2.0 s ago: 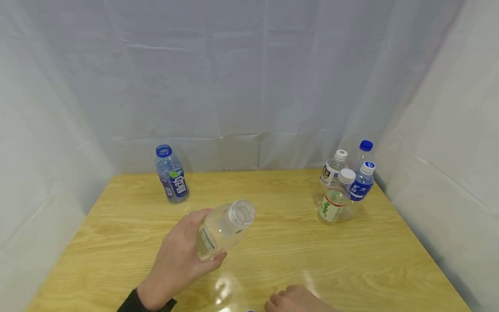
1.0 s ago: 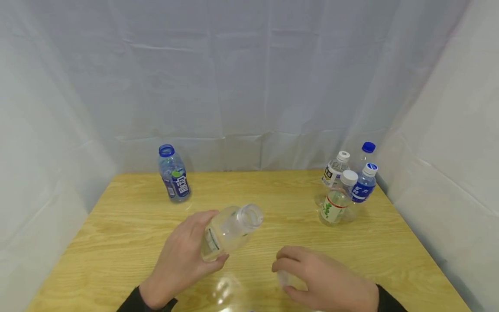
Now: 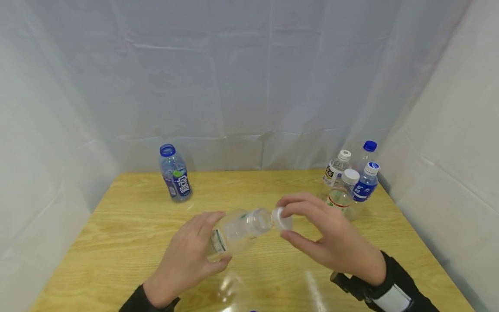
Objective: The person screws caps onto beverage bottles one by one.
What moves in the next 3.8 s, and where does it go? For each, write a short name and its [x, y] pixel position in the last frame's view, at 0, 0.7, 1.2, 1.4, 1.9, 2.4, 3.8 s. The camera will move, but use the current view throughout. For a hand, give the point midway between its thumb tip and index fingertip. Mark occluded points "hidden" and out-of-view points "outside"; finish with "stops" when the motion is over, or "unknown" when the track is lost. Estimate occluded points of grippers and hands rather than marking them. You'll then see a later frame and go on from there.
clear bottle with white and green label: [237, 232] [241, 239] [243, 243] [244, 246] [246, 246] [245, 250] hidden
white bottle cap: [283, 219] [273, 226] [275, 235] [278, 239] [281, 238] [277, 241] hidden
left hand: [222, 234] [226, 240] [228, 244] [229, 245] stops
right hand: [275, 224] [260, 227] [262, 238] [263, 243] [269, 236] [268, 241] unknown

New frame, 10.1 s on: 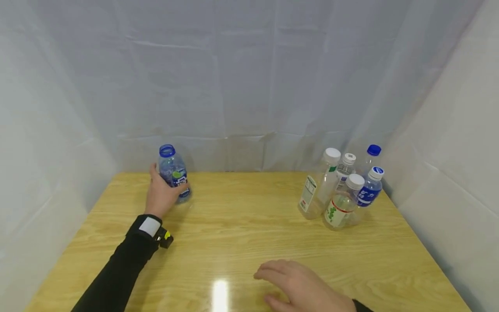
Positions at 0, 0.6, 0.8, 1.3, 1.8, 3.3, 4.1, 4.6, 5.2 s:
blue-tinted bottle with blue label: [174, 174] [174, 174] [173, 173] [172, 175] [185, 191] [209, 235] [213, 238] [220, 240] [224, 243]
blue bottle cap: hidden hidden hidden hidden hidden hidden hidden [260, 280] [263, 223]
left hand: [167, 172] [169, 175] [169, 176] [170, 180] [182, 196] [201, 237] [206, 241] [210, 243] [214, 244]
right hand: [251, 282] [255, 282] [254, 283] [253, 284] [251, 285] outside outside [246, 280] [257, 229]

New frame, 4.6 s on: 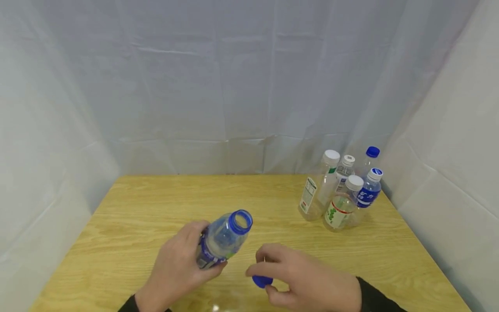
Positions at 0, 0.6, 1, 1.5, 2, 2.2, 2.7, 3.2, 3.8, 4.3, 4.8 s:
blue-tinted bottle with blue label: [222, 240] [227, 242] [230, 244] [231, 248] [233, 250] [235, 253] [236, 262] [239, 261] [241, 254] [243, 254] [246, 253]
blue bottle cap: [262, 280] [264, 223] [257, 223] [259, 234] [262, 235] [263, 240] [265, 247] [271, 247] [271, 238] [275, 236] [276, 238]
left hand: [212, 244] [216, 245] [218, 246] [220, 248] [222, 251] [224, 255] [227, 261] [229, 261] [230, 257] [232, 256] [234, 255]
right hand: [248, 279] [259, 228] [250, 226] [248, 232] [254, 234] [255, 238] [258, 248] [259, 247] [258, 239] [261, 234] [262, 236]

